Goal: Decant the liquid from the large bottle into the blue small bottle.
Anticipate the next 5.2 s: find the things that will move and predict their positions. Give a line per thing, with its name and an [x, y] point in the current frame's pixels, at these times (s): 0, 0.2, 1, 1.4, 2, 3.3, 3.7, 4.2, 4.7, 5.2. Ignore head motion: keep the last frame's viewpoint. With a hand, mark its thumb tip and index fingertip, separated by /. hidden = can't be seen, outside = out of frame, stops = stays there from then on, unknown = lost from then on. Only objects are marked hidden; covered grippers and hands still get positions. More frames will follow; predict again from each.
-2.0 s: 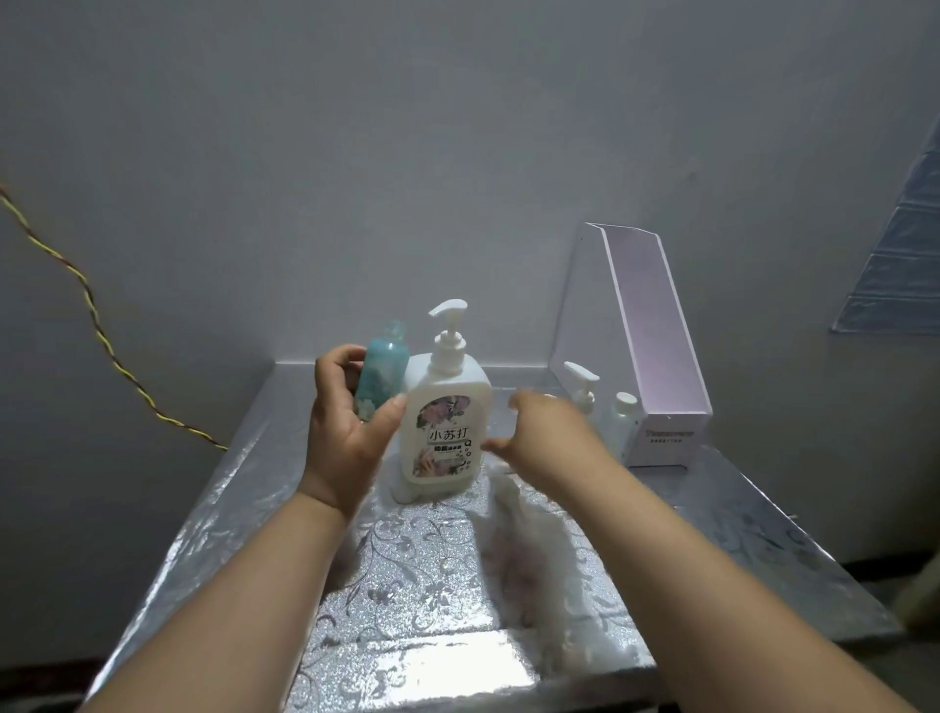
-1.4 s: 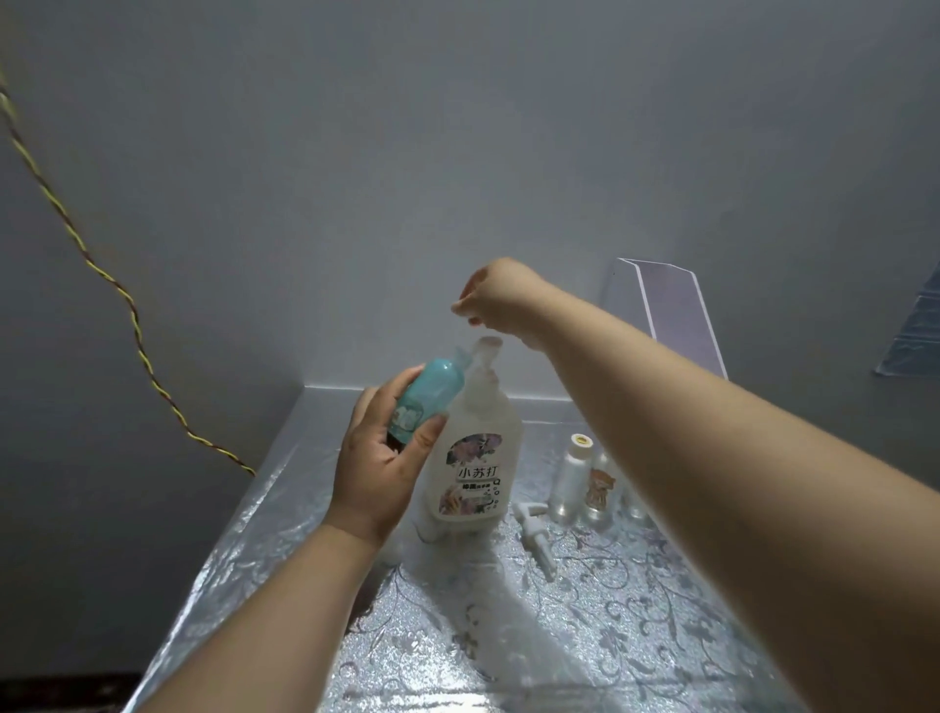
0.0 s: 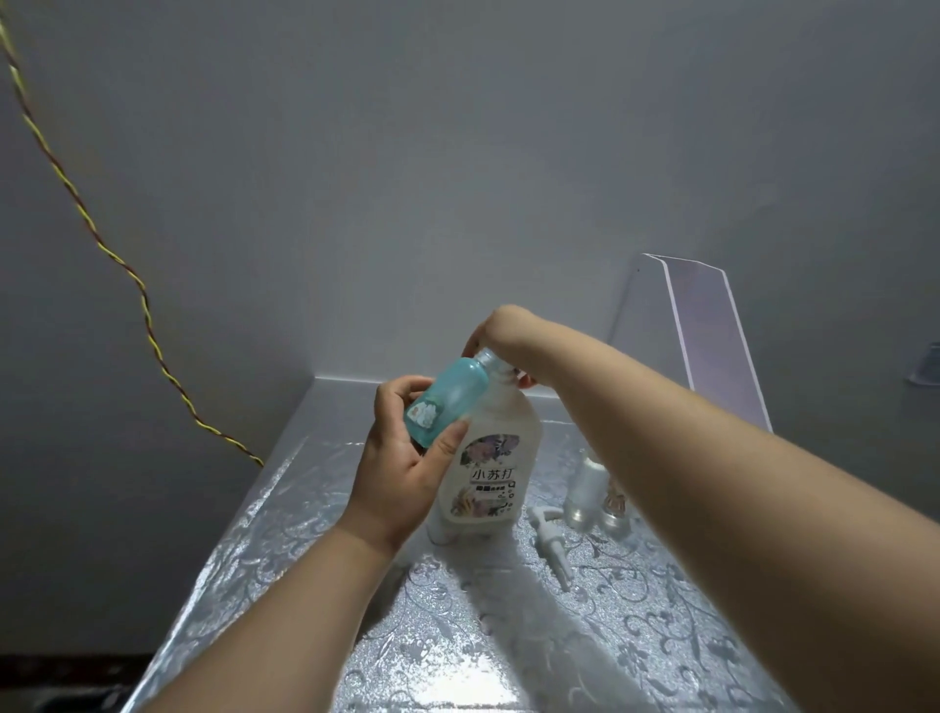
right hand: [474, 354]/[474, 353] [466, 337]/[473, 348] [469, 354]/[465, 359] [478, 358]/[464, 364] [477, 354]/[479, 354] [483, 354]/[483, 356] [480, 360]/[480, 370] [458, 339]/[468, 344] [472, 353]/[476, 356] [469, 355]/[474, 357]

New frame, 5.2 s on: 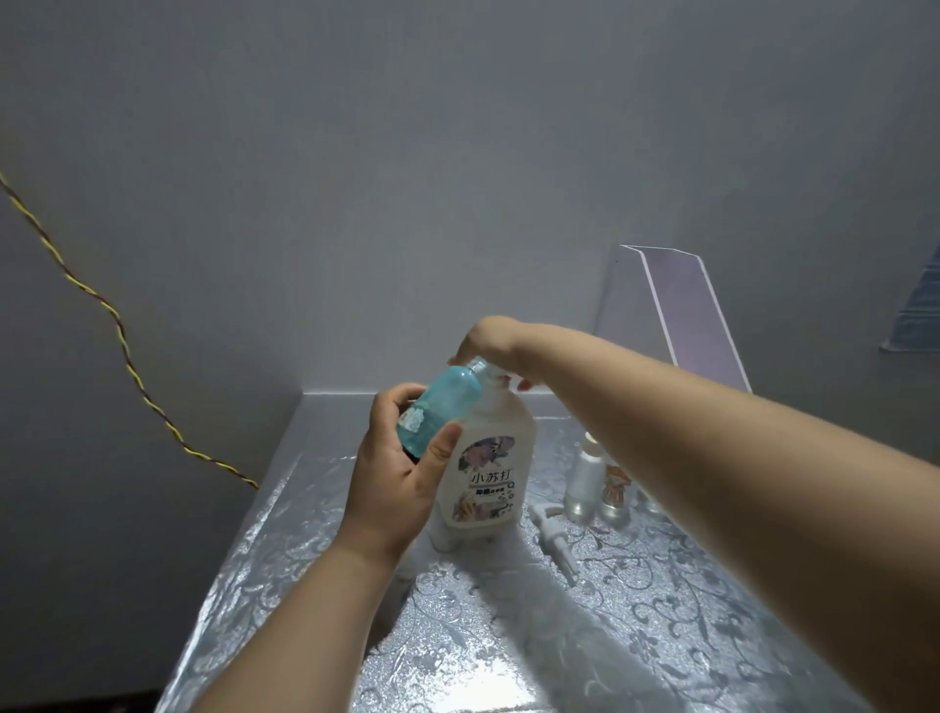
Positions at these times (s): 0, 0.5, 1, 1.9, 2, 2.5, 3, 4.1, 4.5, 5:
right hand: [458, 360]/[463, 361] [446, 352]/[458, 361] [434, 342]/[447, 358] [452, 361]/[457, 362] [459, 369]/[459, 365] [452, 358]/[446, 363] [435, 342]/[445, 360] [458, 365]/[459, 368] [443, 341]/[453, 354] [451, 331]/[459, 349]

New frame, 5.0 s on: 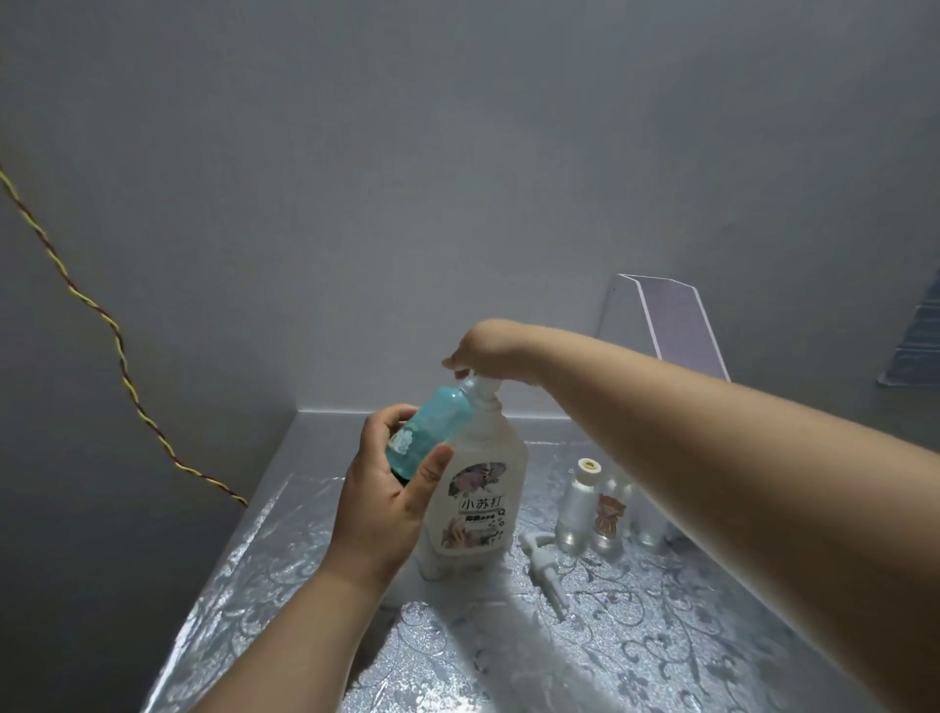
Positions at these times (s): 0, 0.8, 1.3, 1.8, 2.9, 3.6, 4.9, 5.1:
right hand: [447, 355]/[454, 373] [439, 362]/[452, 375] [433, 348]/[451, 365] [460, 383]/[461, 383] [446, 369]/[450, 377] [442, 365]/[449, 376] [437, 348]/[452, 372] [444, 373]/[446, 384]

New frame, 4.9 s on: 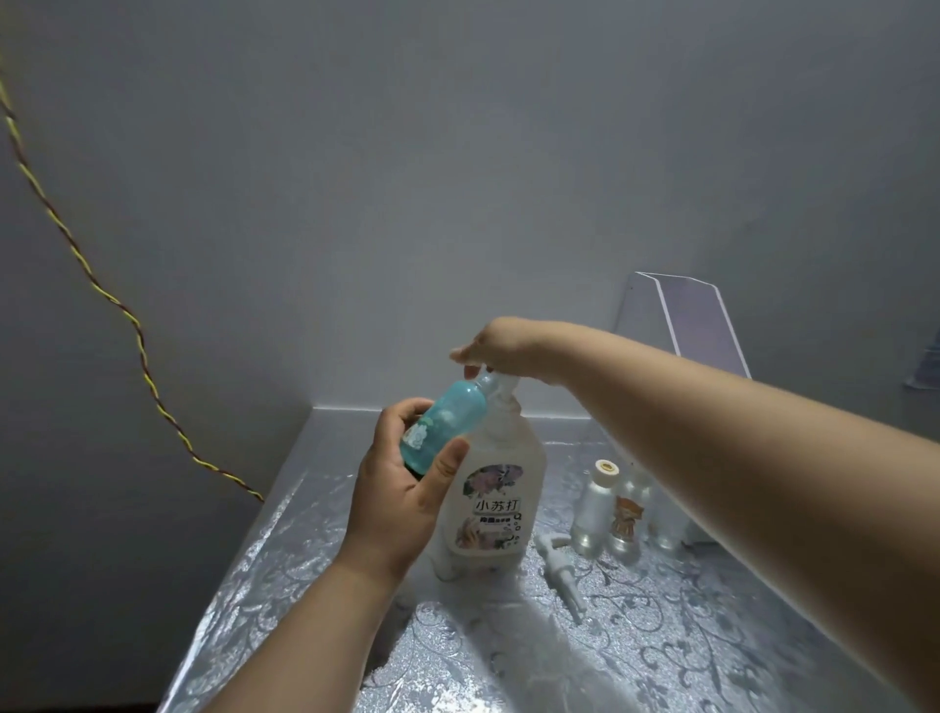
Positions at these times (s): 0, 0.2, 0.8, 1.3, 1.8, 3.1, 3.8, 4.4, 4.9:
right hand: [453, 347]/[467, 370] [459, 372]/[462, 383] [459, 367]/[468, 373] [448, 347]/[467, 369] [465, 378]/[466, 387] [468, 377]/[469, 374] [491, 396]/[481, 396] [485, 387]/[481, 389] [470, 378]/[475, 387]

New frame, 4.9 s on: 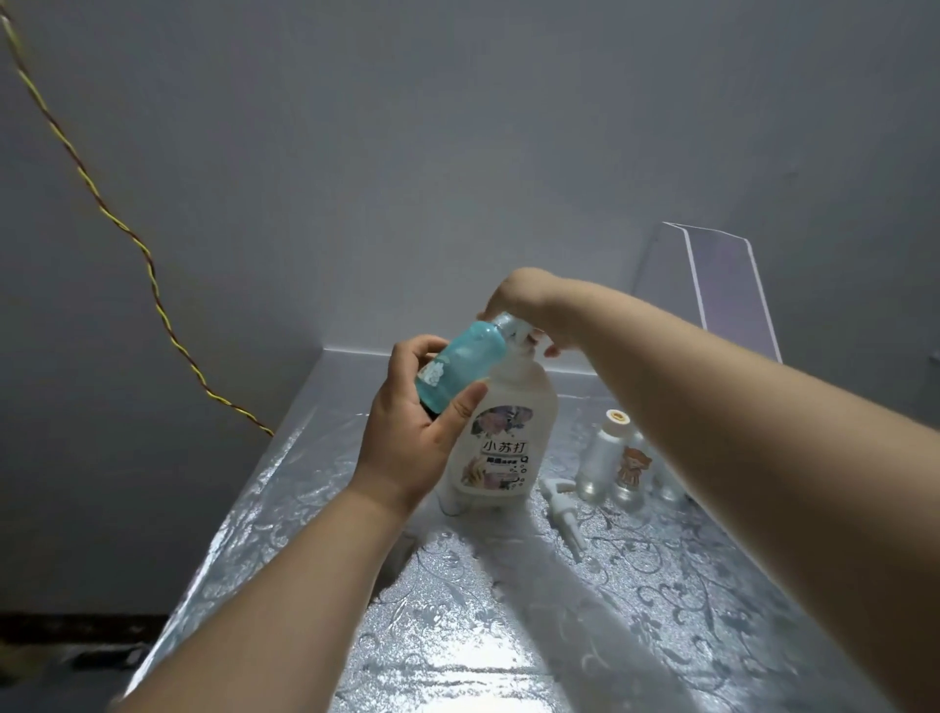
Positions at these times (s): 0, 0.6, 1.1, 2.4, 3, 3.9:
right hand: [484, 319]/[488, 330] [470, 297]/[484, 316] [481, 309]/[487, 324] [490, 316]/[489, 322] [479, 315]/[481, 317] [461, 295]/[478, 313]

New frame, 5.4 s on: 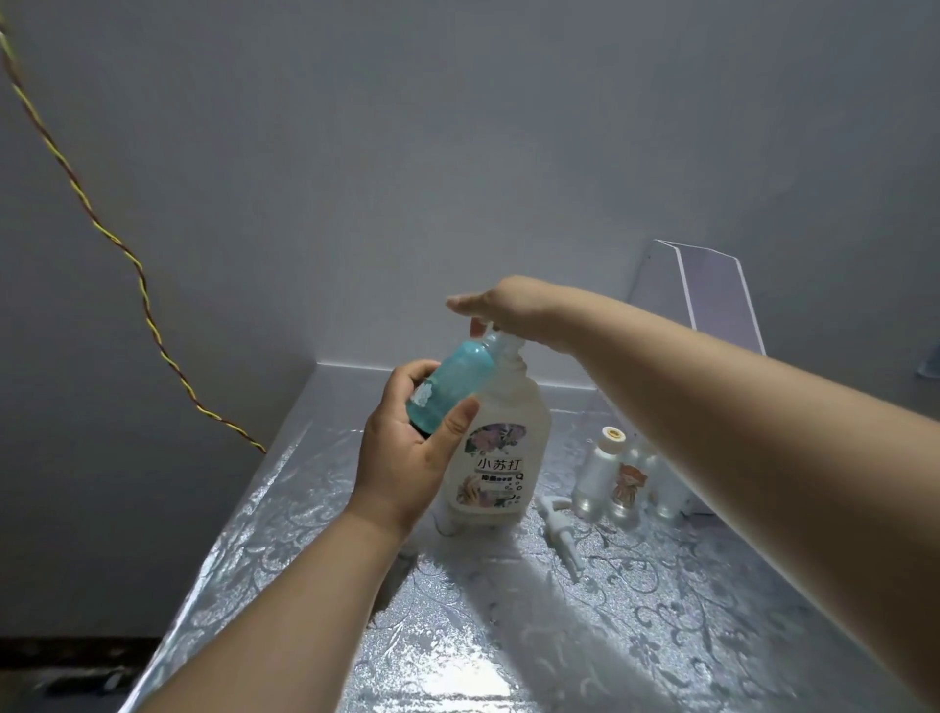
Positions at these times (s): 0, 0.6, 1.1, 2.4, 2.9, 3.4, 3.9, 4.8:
small blue bottle: [452, 384] [455, 387] [454, 392] [454, 387] [439, 379] [425, 378] [443, 397] [499, 436]
small white pump cap: [558, 531] [558, 531] [558, 531] [558, 531] [558, 531] [558, 531] [553, 516] [554, 305]
left hand: [477, 401]/[453, 378] [479, 404]/[455, 380] [480, 401]/[454, 378] [478, 400]/[454, 378] [453, 403]/[442, 370] [449, 400]/[426, 370] [470, 419]/[459, 384] [515, 451]/[525, 414]
right hand: [450, 297]/[472, 330] [454, 298]/[480, 333] [464, 319]/[474, 335] [457, 301]/[473, 336] [510, 244]/[487, 281] [595, 363]/[585, 365] [548, 529]/[577, 527] [540, 312]/[545, 295]

